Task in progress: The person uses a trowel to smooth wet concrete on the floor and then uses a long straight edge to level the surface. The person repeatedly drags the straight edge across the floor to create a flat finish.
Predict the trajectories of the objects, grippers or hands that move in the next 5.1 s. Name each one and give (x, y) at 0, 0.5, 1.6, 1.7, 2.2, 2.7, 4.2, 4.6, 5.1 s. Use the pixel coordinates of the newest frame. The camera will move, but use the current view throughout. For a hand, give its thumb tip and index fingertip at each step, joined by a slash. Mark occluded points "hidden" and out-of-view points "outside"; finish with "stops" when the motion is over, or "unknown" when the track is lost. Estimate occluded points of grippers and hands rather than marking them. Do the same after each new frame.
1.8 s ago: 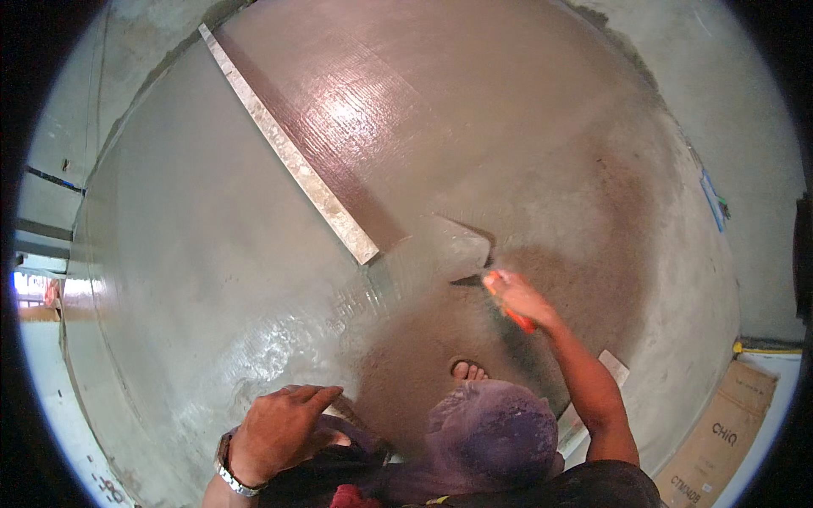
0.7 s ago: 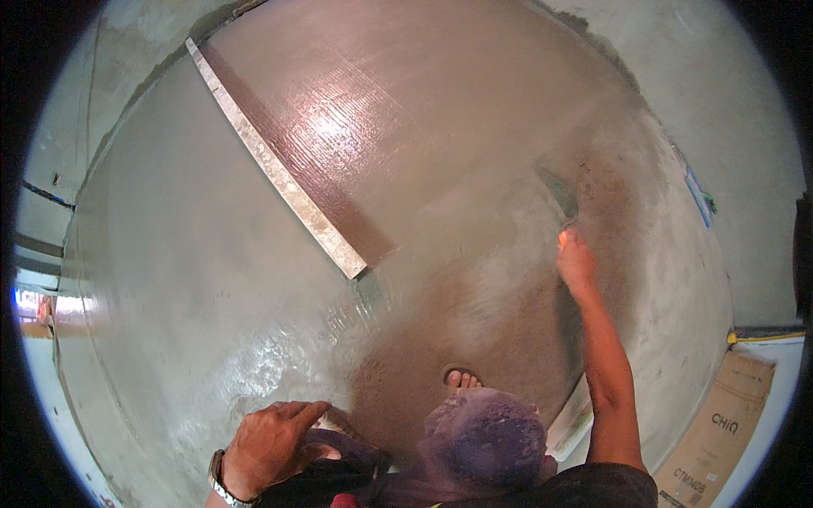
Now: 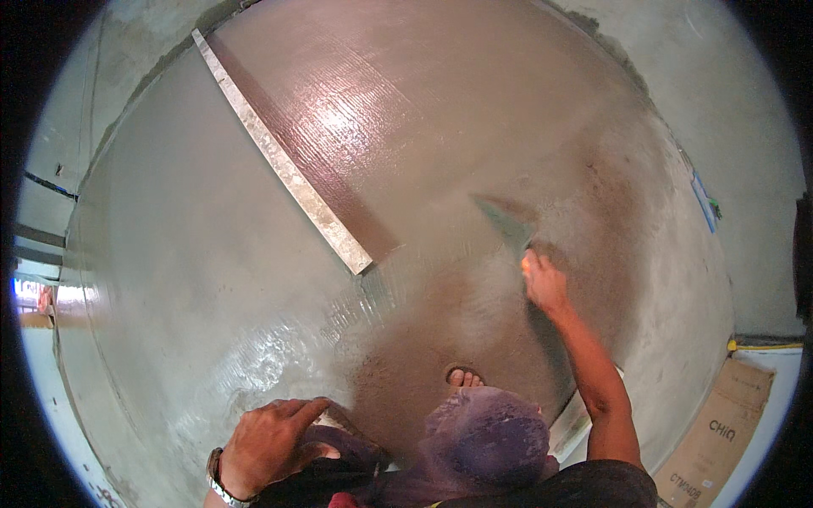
pointed trowel with orange handle: (516, 234) (475, 267) (541, 253) (533, 262) (427, 307) (502, 298) (498, 319) (528, 314) (511, 330)
right hand: (531, 275)/(532, 253) (509, 290)/(504, 268) (541, 298)/(550, 277) (531, 311)/(540, 289) (456, 339)/(459, 331) (524, 324)/(515, 323) (527, 344)/(525, 338) (550, 343)/(548, 339) (541, 357)/(543, 353)

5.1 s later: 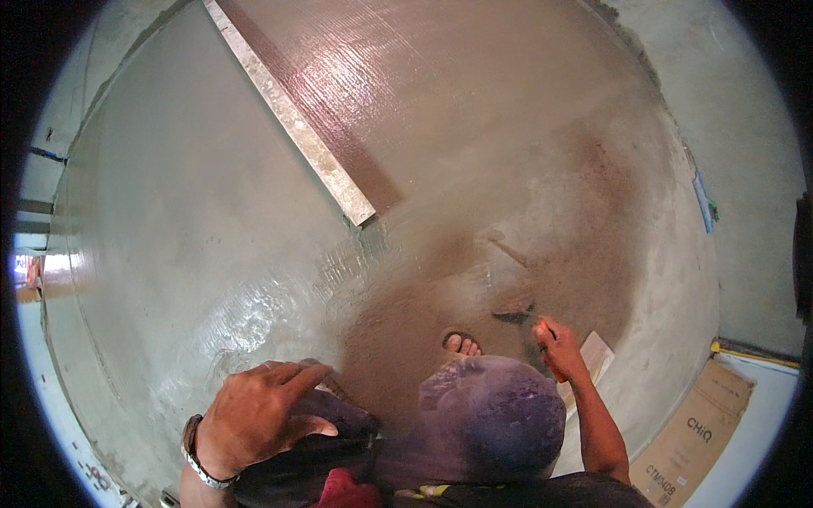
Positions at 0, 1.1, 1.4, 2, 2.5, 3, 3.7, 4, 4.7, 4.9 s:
pointed trowel with orange handle: (513, 296) (595, 288) (600, 283) (594, 254) (165, 312) (206, 457) (215, 452) stops
long metal straight edge: (283, 109) (283, 109) (283, 109) (283, 109) (283, 109) (283, 109) (263, 76) stops
left hand: (334, 435)/(324, 371) (250, 445)/(266, 416) (239, 400)/(240, 381) (280, 365)/(271, 359) (267, 348)/(258, 338) (233, 439)/(239, 438) (224, 405)/(210, 408) (287, 194)/(278, 176) (348, 129)/(341, 134) (340, 126)/(334, 133)
right hand: (540, 327)/(540, 324) (601, 288)/(595, 296) (600, 286)/(602, 297) (575, 261)/(587, 255) (254, 349)/(255, 313) (337, 171)/(342, 137) (359, 199)/(353, 150) (360, 200)/(352, 152) (361, 214)/(350, 165) (353, 209)/(343, 159)

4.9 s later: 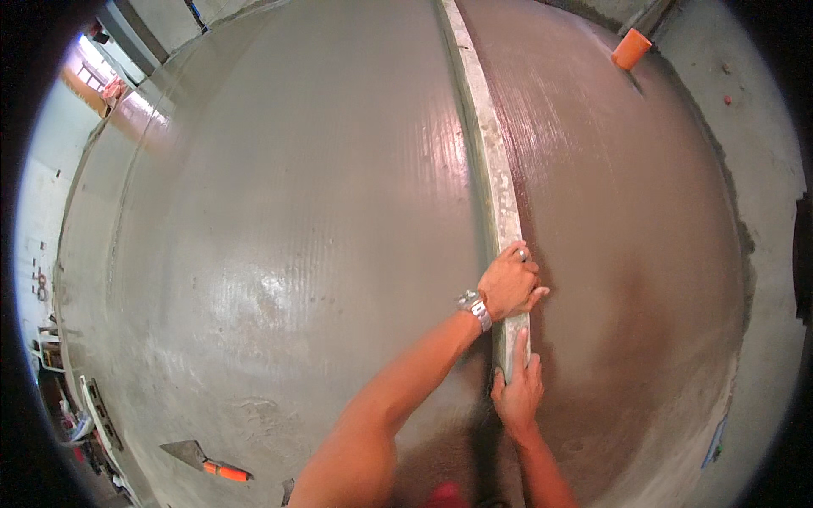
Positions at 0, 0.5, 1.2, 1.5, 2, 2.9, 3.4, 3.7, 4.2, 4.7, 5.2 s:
long metal straight edge: (499, 171) (497, 167) (489, 160) (491, 163) (485, 169) (470, 160) (467, 168) (463, 162) (461, 171) (451, 161) (448, 161)
left hand: (544, 294)/(529, 290) (543, 304)/(529, 300) (536, 301)/(524, 300) (535, 307)/(522, 306) (526, 306)/(511, 306) (514, 302)/(502, 302) (511, 314)/(499, 311) (506, 303)/(493, 302) (503, 313)/(492, 313) (496, 299)/(485, 299) (491, 302)/(481, 302)
right hand: (501, 379)/(527, 334) (499, 389)/(524, 345) (491, 389)/(511, 338) (486, 397)/(505, 345) (477, 395)/(496, 343) (466, 393)/(483, 339) (460, 401)/(477, 348) (458, 393)/(475, 339) (455, 401)/(470, 348) (449, 390)/(464, 336) (447, 393)/(460, 338)

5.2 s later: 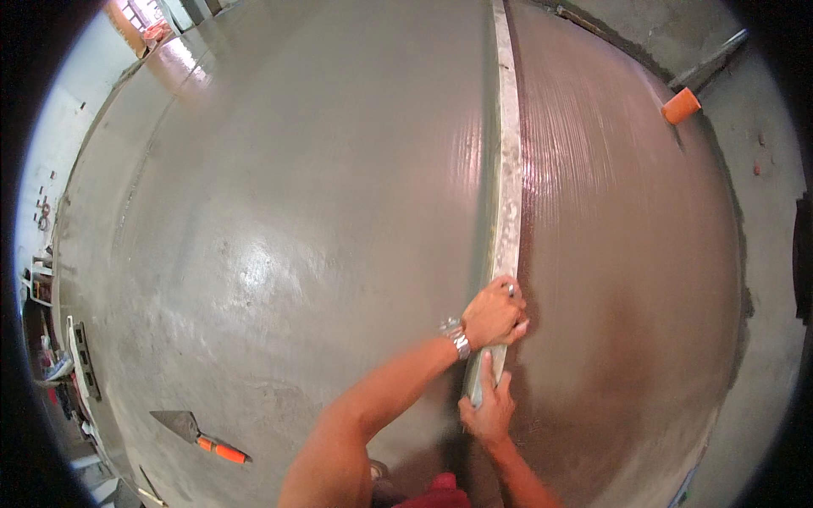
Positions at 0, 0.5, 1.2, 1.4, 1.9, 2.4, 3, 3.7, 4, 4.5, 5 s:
long metal straight edge: (511, 188) (509, 194) (502, 191) (499, 184) (498, 189) (498, 198) (491, 177) (484, 164) (482, 169) (477, 169) (473, 179)
left hand: (524, 326)/(513, 324) (522, 335)/(511, 332) (516, 331)/(506, 330) (515, 321)/(505, 319) (514, 322)/(508, 319) (513, 326)/(503, 326) (507, 314)/(498, 312) (502, 304)/(492, 304) (498, 315)/(491, 312) (492, 307)/(481, 306) (489, 318)/(480, 315)
right hand: (466, 401)/(490, 353) (464, 411)/(487, 364) (459, 405)/(482, 355) (456, 398)/(479, 348) (456, 401)/(479, 349) (452, 404)/(473, 354) (447, 395)/(468, 342) (438, 386)/(462, 332) (436, 393)/(457, 340) (431, 387)/(451, 335) (428, 397)/(447, 345)

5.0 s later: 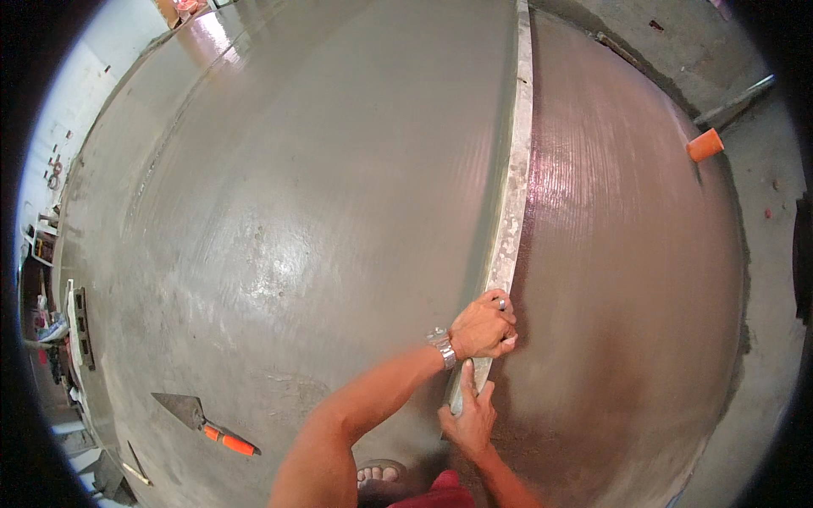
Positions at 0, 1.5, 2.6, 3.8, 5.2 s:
long metal straight edge: (514, 202) (501, 197) (489, 182) (484, 207) (491, 179)
left hand: (514, 335)/(505, 331) (503, 330)/(490, 328) (492, 320)/(483, 318) (311, 426)/(308, 422) (261, 480)/(266, 487)
right hand: (447, 405)/(472, 356) (434, 403)/(457, 354) (424, 394)/(449, 344) (452, 291)/(490, 251) (469, 263)/(495, 220)

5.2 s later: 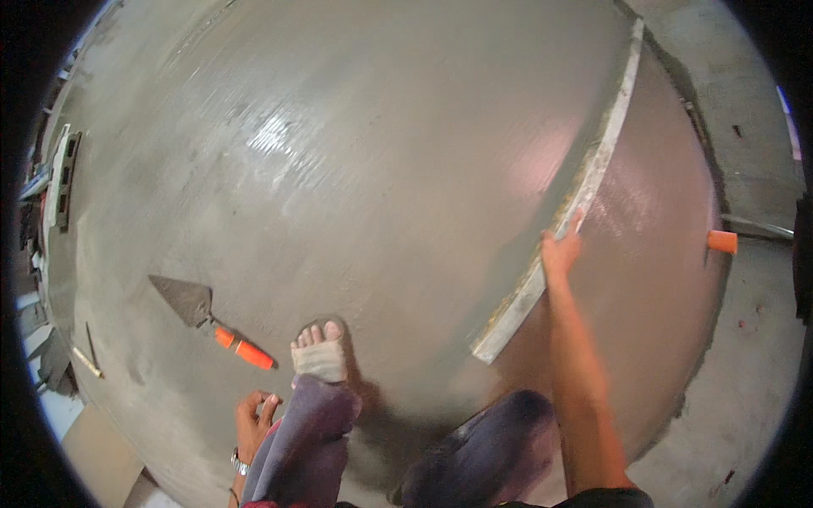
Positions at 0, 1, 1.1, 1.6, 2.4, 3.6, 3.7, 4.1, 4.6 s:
long metal straight edge: (591, 182) (590, 169) (590, 169) (580, 172) (573, 172) (568, 171) (563, 170) (562, 167) (556, 170)
right hand: (543, 236)/(578, 213) (539, 234)/(577, 207) (540, 231)/(578, 204) (529, 239)/(564, 209) (517, 236)/(555, 204) (517, 228)/(554, 196) (511, 226)/(548, 193) (511, 223)/(547, 191) (498, 235)/(534, 201)

